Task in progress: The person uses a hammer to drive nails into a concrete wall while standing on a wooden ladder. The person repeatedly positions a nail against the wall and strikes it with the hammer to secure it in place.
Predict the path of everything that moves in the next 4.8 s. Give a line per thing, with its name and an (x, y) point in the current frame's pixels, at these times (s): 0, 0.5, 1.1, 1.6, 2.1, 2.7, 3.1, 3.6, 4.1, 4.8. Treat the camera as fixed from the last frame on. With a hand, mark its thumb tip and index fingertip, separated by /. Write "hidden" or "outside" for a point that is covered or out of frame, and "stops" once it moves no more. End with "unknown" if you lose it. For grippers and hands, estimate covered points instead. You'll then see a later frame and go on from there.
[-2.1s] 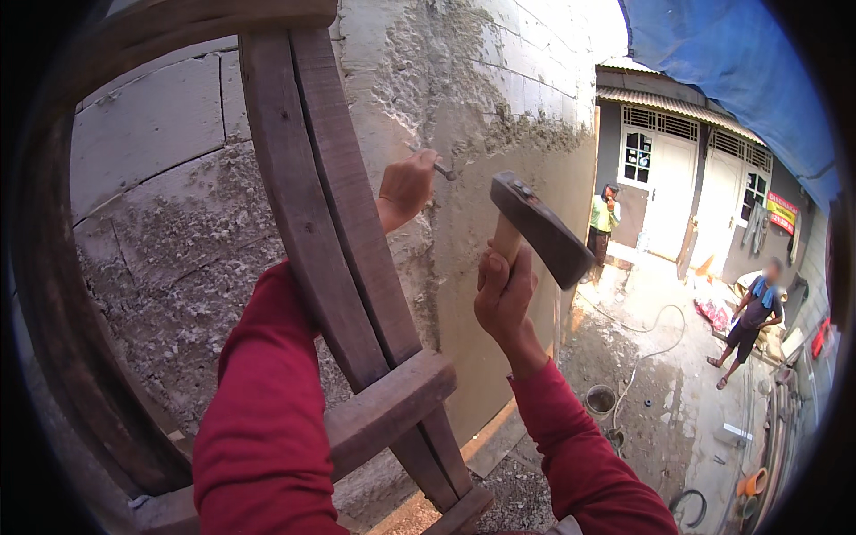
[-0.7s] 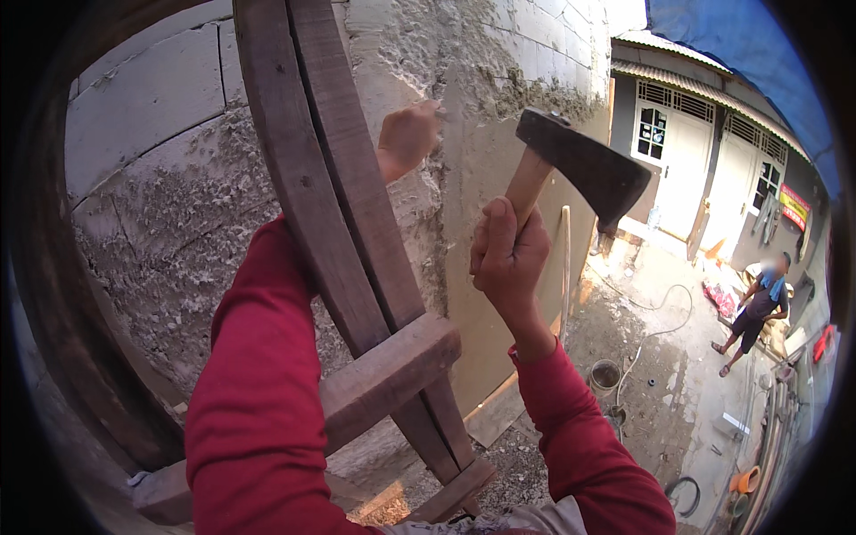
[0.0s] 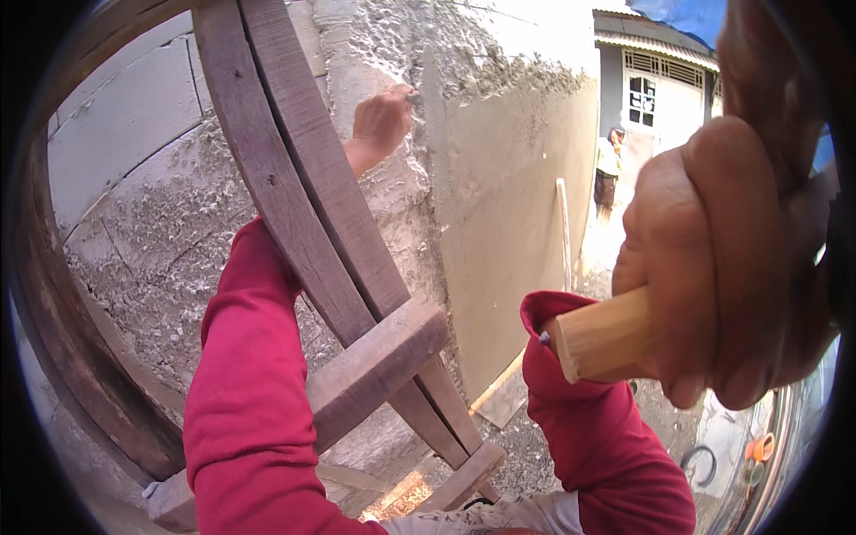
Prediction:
hatchet-style hammer with wooden handle: (629, 332) (641, 337) (665, 315) (545, 198) (503, 197) (457, 146) (451, 149) (459, 161) (507, 249) (510, 232)
large steel nail: (407, 94) (405, 87) (403, 89) (409, 98) (414, 110) (417, 100) (419, 106) (413, 109) (397, 104) (409, 106)
left hand: (404, 95)/(408, 89) (405, 95)/(407, 91) (401, 92)/(404, 87) (417, 103)/(412, 102) (409, 114)/(415, 110) (413, 103)/(420, 94) (419, 108)/(422, 103) (411, 108)/(420, 99) (405, 111)/(414, 102) (405, 107)/(412, 101)
right hand: (801, 239)/(777, 160) (817, 255)/(797, 192) (800, 214)/(762, 163) (542, 230)/(523, 242) (491, 223)/(490, 219) (452, 168)/(466, 173) (448, 172)/(466, 183) (452, 180)/(464, 191) (441, 193)/(453, 192) (435, 185)/(452, 187)

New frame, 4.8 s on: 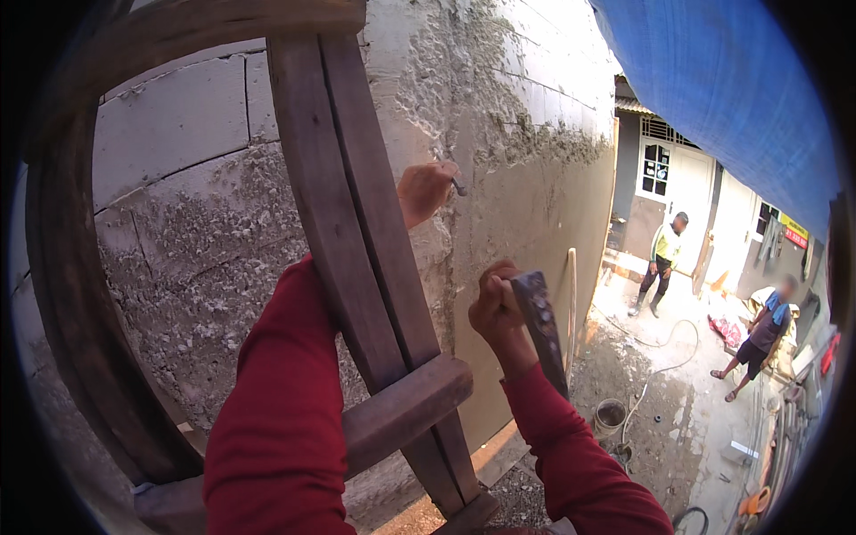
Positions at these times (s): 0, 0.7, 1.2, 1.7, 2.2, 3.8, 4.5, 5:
hatchet-style hammer with wooden handle: (530, 308) (514, 283) (544, 275) (567, 284) (532, 218) (543, 270) (554, 249) (494, 209)
large steel nail: (451, 179) (455, 191) (463, 178) (462, 161) (455, 154) (461, 188) (452, 160) (465, 165)
left hand: (447, 179)/(454, 175) (449, 196)/(459, 190) (458, 184)/(463, 181) (454, 167)/(459, 160) (452, 164)/(455, 158) (451, 187)/(458, 184) (447, 166)/(457, 159) (451, 164)/(460, 157)
right hand: (470, 258)/(483, 262) (484, 287)/(489, 293) (539, 299)/(526, 301) (519, 267)/(516, 261) (522, 248)/(512, 244) (517, 288)/(511, 294) (532, 266)/(525, 271) (483, 227)/(491, 236)

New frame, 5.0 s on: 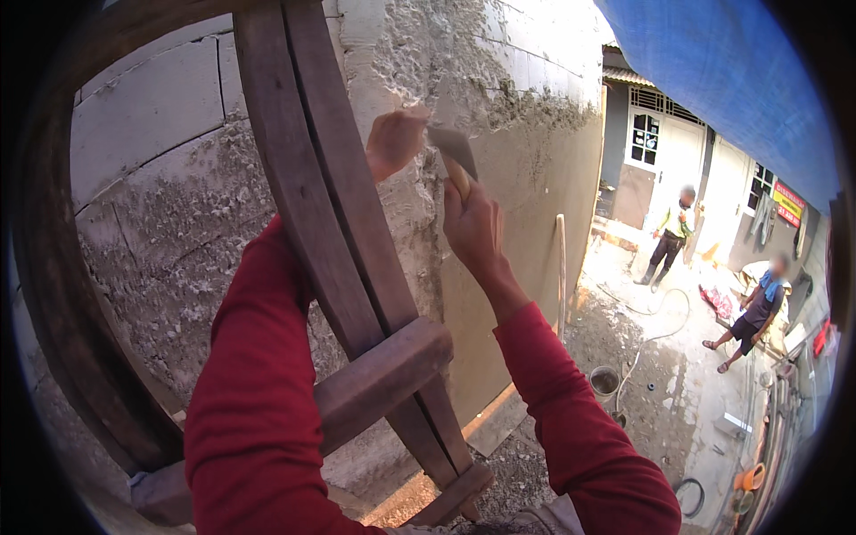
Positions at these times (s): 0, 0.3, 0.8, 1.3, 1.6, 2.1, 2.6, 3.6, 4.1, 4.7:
hatchet-style hammer with wooden handle: (455, 163) (545, 233) (578, 237) (446, 173) (455, 251) (419, 183) (442, 247) (421, 223) (413, 174) (448, 215)
large steel nail: (423, 120) (409, 115) (413, 109) (419, 129) (406, 132) (395, 128) (404, 134) (403, 130) (387, 133) (390, 158)
left hand: (408, 121)/(418, 113) (405, 117)/(414, 111) (410, 120)/(415, 114) (411, 131)/(420, 122) (398, 135)/(408, 123) (391, 135)/(406, 121) (399, 135)/(408, 121) (406, 125)/(408, 118) (405, 125)/(407, 117) (390, 150)/(402, 145)
right hand: (444, 182)/(454, 192) (465, 194)/(464, 198) (476, 186)/(468, 196) (444, 214)/(456, 216) (429, 221)/(445, 219) (423, 221)/(442, 215) (423, 224)/(440, 226) (419, 224)/(437, 221) (418, 202)/(438, 206) (433, 222)/(443, 238)

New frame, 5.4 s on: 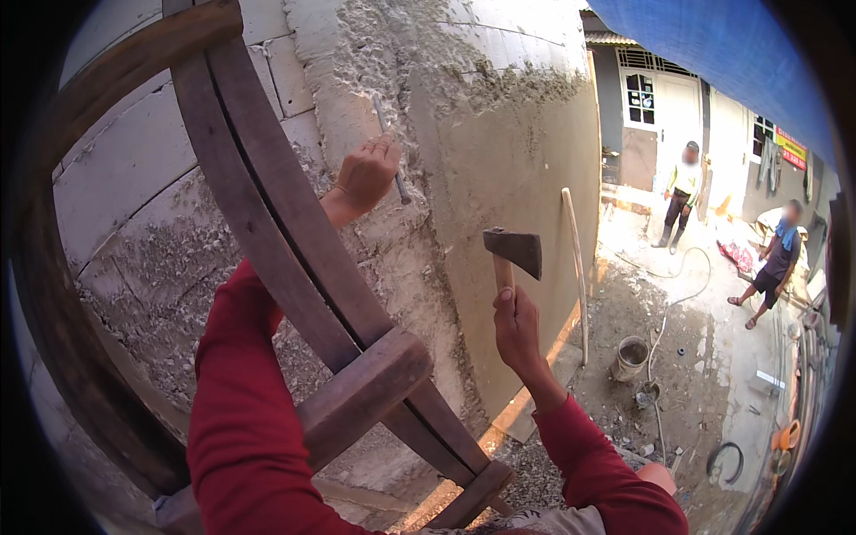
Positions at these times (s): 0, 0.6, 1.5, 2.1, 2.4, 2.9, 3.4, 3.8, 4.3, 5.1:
hatchet-style hammer with wooden handle: (506, 266) (506, 262) (465, 219) (468, 226) (433, 208) (465, 219) (516, 237) (508, 242) (527, 276) (481, 285)
large steel nail: (391, 148) (409, 156) (409, 152) (402, 154) (396, 156) (403, 157) (403, 155) (399, 146) stops
left hand: (387, 159)/(393, 147) (402, 166)/(410, 161) (396, 158)/(399, 153) (394, 153)/(399, 147) (394, 157)/(400, 152) (390, 160)/(396, 154) (394, 155)/(403, 148) (390, 148)/(398, 137) stops
right hand: (500, 289)/(499, 303) (493, 286)/(487, 290) (441, 240)/(453, 241) (442, 242)/(446, 250) (427, 223)/(440, 227) (440, 230)/(445, 235) (486, 243)/(476, 267) (467, 242)/(464, 253) (442, 232)/(447, 237) (423, 241)/(441, 249)

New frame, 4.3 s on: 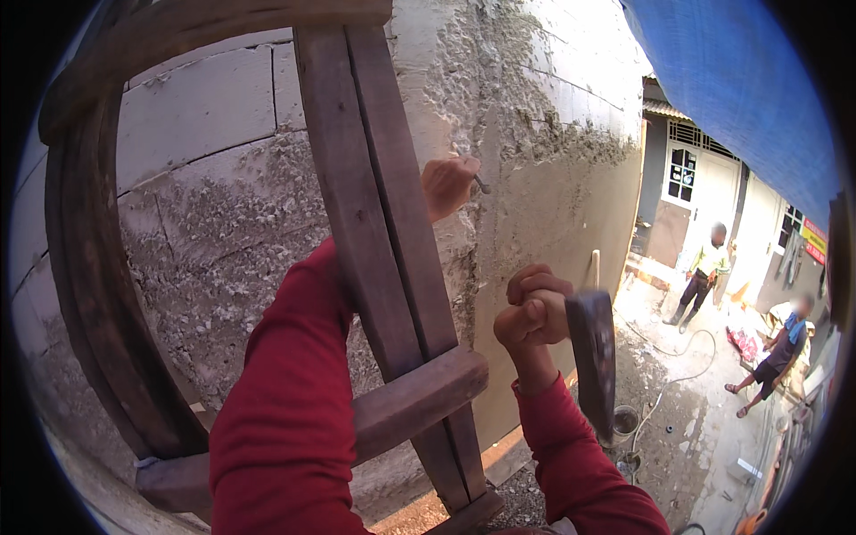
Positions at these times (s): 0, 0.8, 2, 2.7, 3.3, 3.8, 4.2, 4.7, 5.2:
hatchet-style hammer with wooden handle: (575, 324) (533, 324) (518, 277) (516, 278) (517, 276) (559, 322) (556, 304) (526, 270) (576, 293)
large steel nail: (473, 177) (473, 174) (477, 176) (482, 176) (471, 199) (483, 203) (479, 197) stops
left hand: (468, 175)/(477, 169) (465, 176)/(475, 167) (465, 178)/(477, 170) (459, 179)/(468, 171) (458, 191)/(466, 189) (472, 204)/(477, 203) (471, 201)/(477, 199) (466, 198)/(477, 192) (468, 194)/(477, 191)
right hand: (512, 268)/(511, 274) (493, 273)/(502, 283) (493, 258)/(502, 258) (490, 252)/(506, 260) (495, 280)/(503, 287) (549, 344)/(535, 347) (544, 324)/(532, 320) (512, 287)/(513, 286) (536, 294)/(525, 290)

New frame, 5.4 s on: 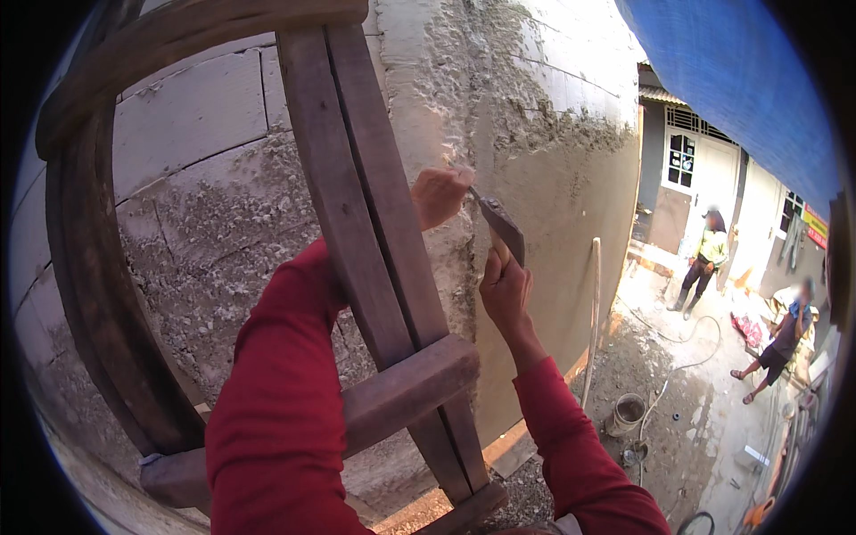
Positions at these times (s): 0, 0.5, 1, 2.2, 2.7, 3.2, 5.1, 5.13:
hatchet-style hammer with wooden handle: (502, 241) (482, 255) (520, 270) (557, 322) (548, 330) (495, 234) (564, 287) (566, 284)
left hand: (454, 184)/(463, 181) (447, 178)/(456, 176) (448, 202)/(456, 198) (451, 187)/(462, 183) stops
right hand: (489, 257)/(496, 256) (478, 266)/(481, 274) (500, 280)/(497, 294) (514, 291)/(514, 294) (486, 278)/(498, 281) (491, 262)/(501, 263) (544, 303)/(534, 312) (548, 302)/(535, 314)

